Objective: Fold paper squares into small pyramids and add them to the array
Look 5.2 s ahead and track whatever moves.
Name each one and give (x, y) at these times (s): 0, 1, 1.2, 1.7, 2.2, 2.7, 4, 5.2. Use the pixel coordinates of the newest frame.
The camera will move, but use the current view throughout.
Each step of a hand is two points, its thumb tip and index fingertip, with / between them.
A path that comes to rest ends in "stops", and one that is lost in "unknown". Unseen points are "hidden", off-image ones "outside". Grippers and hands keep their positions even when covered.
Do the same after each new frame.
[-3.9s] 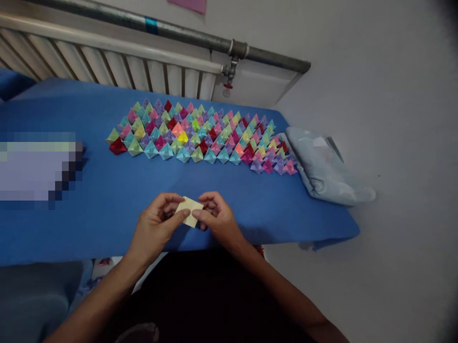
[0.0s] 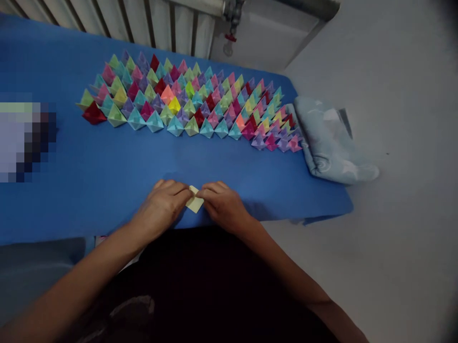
left hand: (188, 196)/(191, 198) (185, 204)/(190, 200) (186, 202)/(189, 199) (187, 196)/(185, 200) (187, 193)/(183, 199) (185, 195)/(181, 194) (186, 193)/(190, 194) (188, 201)/(193, 198)
right hand: (204, 197)/(195, 199) (203, 202)/(198, 201) (204, 198)/(200, 198) (202, 193)/(202, 197) (202, 191)/(204, 196) (204, 192)/(205, 196) (211, 187)/(212, 189) (202, 197)/(196, 197)

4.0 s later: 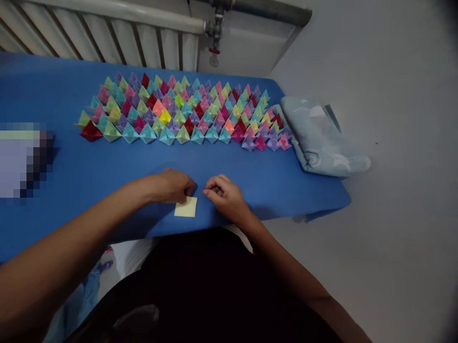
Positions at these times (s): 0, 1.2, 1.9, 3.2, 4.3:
left hand: (180, 198)/(185, 199) (182, 206)/(188, 203) (181, 212)/(194, 205) (182, 206)/(187, 203) (179, 200)/(176, 204)
right hand: (204, 190)/(206, 193) (196, 201)/(191, 201) (202, 208)/(194, 203) (198, 202)/(197, 205) (199, 199)/(200, 205)

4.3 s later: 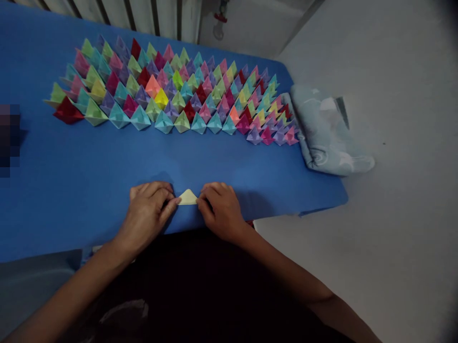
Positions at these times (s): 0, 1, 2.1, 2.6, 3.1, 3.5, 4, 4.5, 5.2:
pale yellow folded paper: (188, 198) (187, 198) (188, 198) (188, 195) (190, 197) (192, 197) (186, 198) (188, 200) (189, 222)
left hand: (178, 197)/(174, 201) (175, 199)/(173, 204) (176, 215)/(191, 202) (178, 212)/(194, 200) (179, 211)/(192, 198) (182, 208)/(193, 198) (163, 217)/(179, 202) (171, 215)/(186, 200) (186, 231)/(189, 219)
right hand: (200, 197)/(200, 203) (200, 196)/(200, 202) (199, 197)/(196, 197) (197, 215)/(192, 199) (199, 213)/(193, 200) (200, 213)/(194, 198) (199, 213)/(193, 199) (198, 216)/(193, 203) (201, 227)/(187, 225)

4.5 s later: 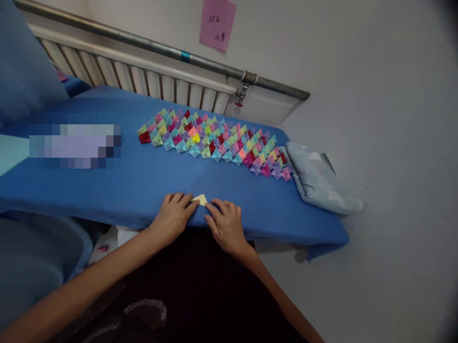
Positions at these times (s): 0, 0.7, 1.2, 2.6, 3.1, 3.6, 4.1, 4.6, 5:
pale yellow folded paper: (201, 200) (200, 213) (197, 222) (200, 213) (206, 199) (205, 190) (205, 192) (206, 196) (207, 200)
left hand: (186, 208)/(199, 201) (197, 216)/(200, 212) (200, 227)/(204, 221) (204, 219)/(206, 209) (199, 203)/(204, 189) (200, 194)/(203, 189) (200, 195)/(204, 192) (205, 196)/(204, 194) (206, 199)/(201, 196)
right hand: (206, 214)/(204, 204) (208, 218)/(198, 215) (207, 217)/(196, 219) (203, 214)/(204, 205) (206, 202)/(203, 188) (208, 192)/(206, 180) (210, 194)/(205, 182) (212, 196)/(206, 195) (216, 204)/(206, 196)

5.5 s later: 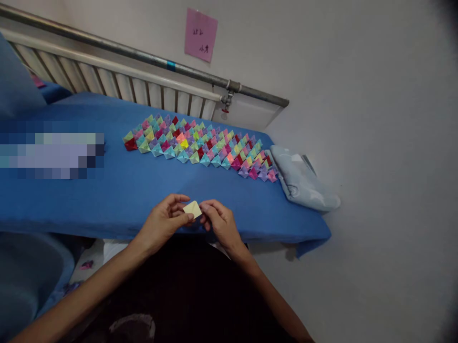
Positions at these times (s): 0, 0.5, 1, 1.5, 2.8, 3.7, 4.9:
pale yellow folded paper: (192, 211) (197, 210) (198, 215) (194, 216) (185, 216) stops
left hand: (196, 214)/(189, 201) (201, 218)/(193, 223) (201, 220)/(191, 231) (198, 219)/(190, 229) (179, 219)/(183, 219) (181, 218)/(183, 221) (182, 211)/(179, 215)
right hand: (203, 204)/(197, 209) (199, 206)/(199, 212) (200, 205)/(201, 214) (196, 211)/(201, 219) (189, 223)/(185, 219) (190, 218)/(187, 219) (190, 213)/(190, 219)

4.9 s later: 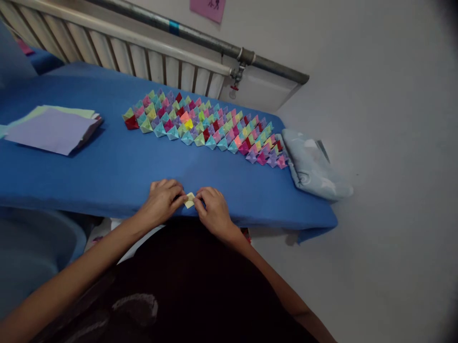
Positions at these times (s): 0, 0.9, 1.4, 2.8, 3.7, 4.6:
pale yellow folded paper: (190, 200) (189, 200) (191, 200) (189, 201) (196, 186) (196, 195)
left hand: (187, 194)/(183, 199) (185, 194)/(185, 194) (179, 203)/(192, 198) (188, 193)/(193, 194) (198, 189)/(193, 184) (192, 194)/(191, 199)

